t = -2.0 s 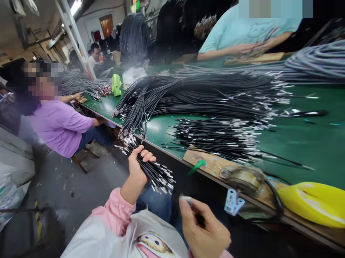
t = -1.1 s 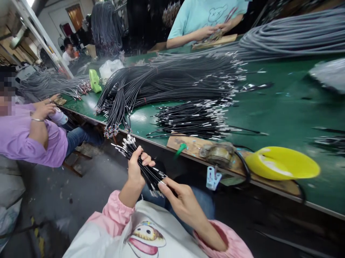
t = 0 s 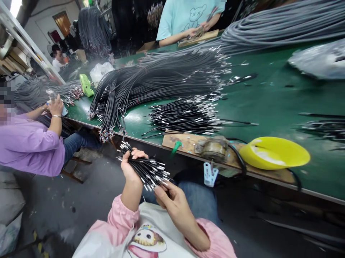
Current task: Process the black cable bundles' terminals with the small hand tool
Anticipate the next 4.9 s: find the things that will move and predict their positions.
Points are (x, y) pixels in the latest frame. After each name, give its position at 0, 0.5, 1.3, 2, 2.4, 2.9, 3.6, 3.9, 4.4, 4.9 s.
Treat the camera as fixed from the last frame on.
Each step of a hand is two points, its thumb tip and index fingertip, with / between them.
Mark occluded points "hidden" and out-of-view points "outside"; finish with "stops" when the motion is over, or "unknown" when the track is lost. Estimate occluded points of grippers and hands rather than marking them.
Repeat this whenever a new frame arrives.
thick bundle of short black cables: (142, 168) (140, 165) (142, 166) (142, 167) (140, 166) (141, 167) (135, 162) (132, 162) (140, 170) (141, 172)
small dark hand tool with silver tip: (165, 190) (169, 185) (175, 187) (172, 182) (164, 180) (161, 179) (168, 194) (171, 195) (169, 188) (170, 191)
left hand: (129, 152)/(131, 153) (128, 152)/(129, 154) (130, 153)/(131, 155) (134, 153)/(134, 155) (134, 153)/(134, 157) (136, 152)/(136, 157) (129, 146)/(127, 153) (122, 145)/(121, 153) (131, 149)/(130, 155) (132, 149)/(133, 154)
right hand: (154, 187)/(157, 192) (153, 181)/(161, 186) (164, 182)/(174, 182) (163, 179)/(166, 179) (157, 180)/(157, 174) (158, 178)/(157, 176) (159, 191)/(166, 202) (169, 185)/(173, 200) (168, 178)/(163, 189) (156, 188)/(159, 192)

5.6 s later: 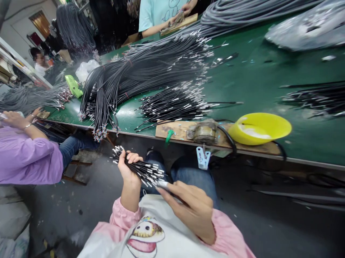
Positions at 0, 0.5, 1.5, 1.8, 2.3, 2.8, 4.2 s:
small dark hand tool with silver tip: (169, 190) (163, 183) (185, 192) (174, 186) (174, 190) (170, 183) (166, 194)
left hand: (124, 151)/(127, 156) (126, 151)/(128, 155) (124, 149)/(125, 151) (126, 149)/(126, 151) (130, 157)/(130, 151) (129, 158)/(130, 152) (125, 148)/(131, 153)
right hand: (160, 186)/(162, 185) (159, 184)/(157, 182) (178, 183)/(188, 202) (173, 185)/(168, 188) (167, 188)/(168, 187) (164, 184)/(166, 179) (161, 182)/(160, 193)

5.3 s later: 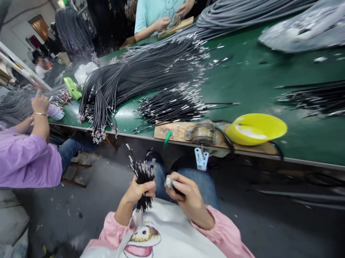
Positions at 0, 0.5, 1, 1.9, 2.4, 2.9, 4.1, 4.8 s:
thick bundle of short black cables: (143, 185) (148, 167) (154, 143) (238, 85) stops
small dark hand tool with silver tip: (174, 186) (157, 181) outside hidden hidden outside hidden (153, 159)
right hand: (172, 181)/(170, 189) (148, 176)/(157, 186) outside/(324, 124) outside outside outside (303, 71)/(299, 54) (147, 158)/(144, 154)

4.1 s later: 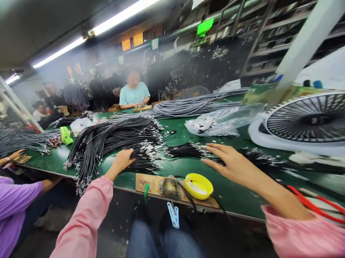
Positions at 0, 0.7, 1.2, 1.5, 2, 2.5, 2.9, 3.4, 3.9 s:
thinner bundle of short black cables: hidden (110, 150) (105, 164) (109, 163) (103, 161) (100, 192) (117, 243) outside outside
small dark hand tool with silver tip: hidden (137, 217) (119, 176) (119, 174) hidden hidden hidden hidden (138, 207)
left hand: (133, 158)/(132, 155) (114, 152)/(113, 156) (112, 164)/(108, 172) (114, 164)/(109, 171) (112, 164)/(109, 162) (104, 180)/(103, 184) (123, 234)/(122, 235) (125, 244)/(127, 243) outside
right hand: (203, 158)/(201, 148) (131, 216)/(129, 211) (114, 181)/(118, 180) (112, 177)/(116, 180) (110, 171)/(109, 168) (108, 218)/(102, 213) (121, 207)/(121, 199) (130, 239)/(133, 249) (132, 219)/(130, 202)

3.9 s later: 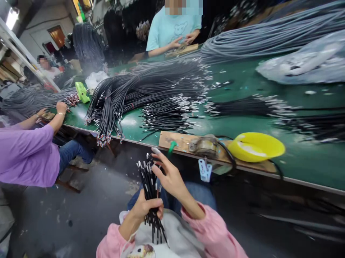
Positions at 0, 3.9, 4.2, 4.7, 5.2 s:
thinner bundle of short black cables: (150, 197) (121, 164) (133, 167) (116, 163) (129, 168)
small dark hand tool with silver tip: (160, 158) (185, 197) (168, 190) (182, 204) (161, 192)
left hand: (161, 201)/(159, 199) (117, 151)/(122, 153) (127, 155)/(128, 156) (110, 154)/(112, 155) (118, 154)/(121, 155)
right hand: (153, 167)/(151, 153) (182, 183)/(185, 198) (165, 176)/(160, 185) (175, 190)/(180, 205) (161, 180)/(162, 195)

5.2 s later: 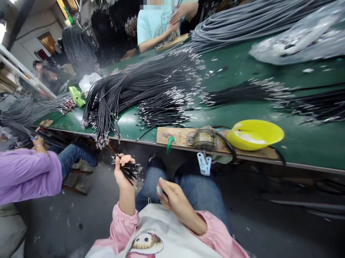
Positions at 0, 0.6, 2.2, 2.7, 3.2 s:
thinner bundle of short black cables: (128, 170) (131, 170) hidden hidden (112, 181)
small dark hand tool with silver tip: (161, 191) (151, 187) hidden hidden hidden
left hand: (116, 157)/(119, 158) (123, 159)/(125, 161) unknown
right hand: (159, 179)/(163, 193) (150, 184)/(149, 191) unknown

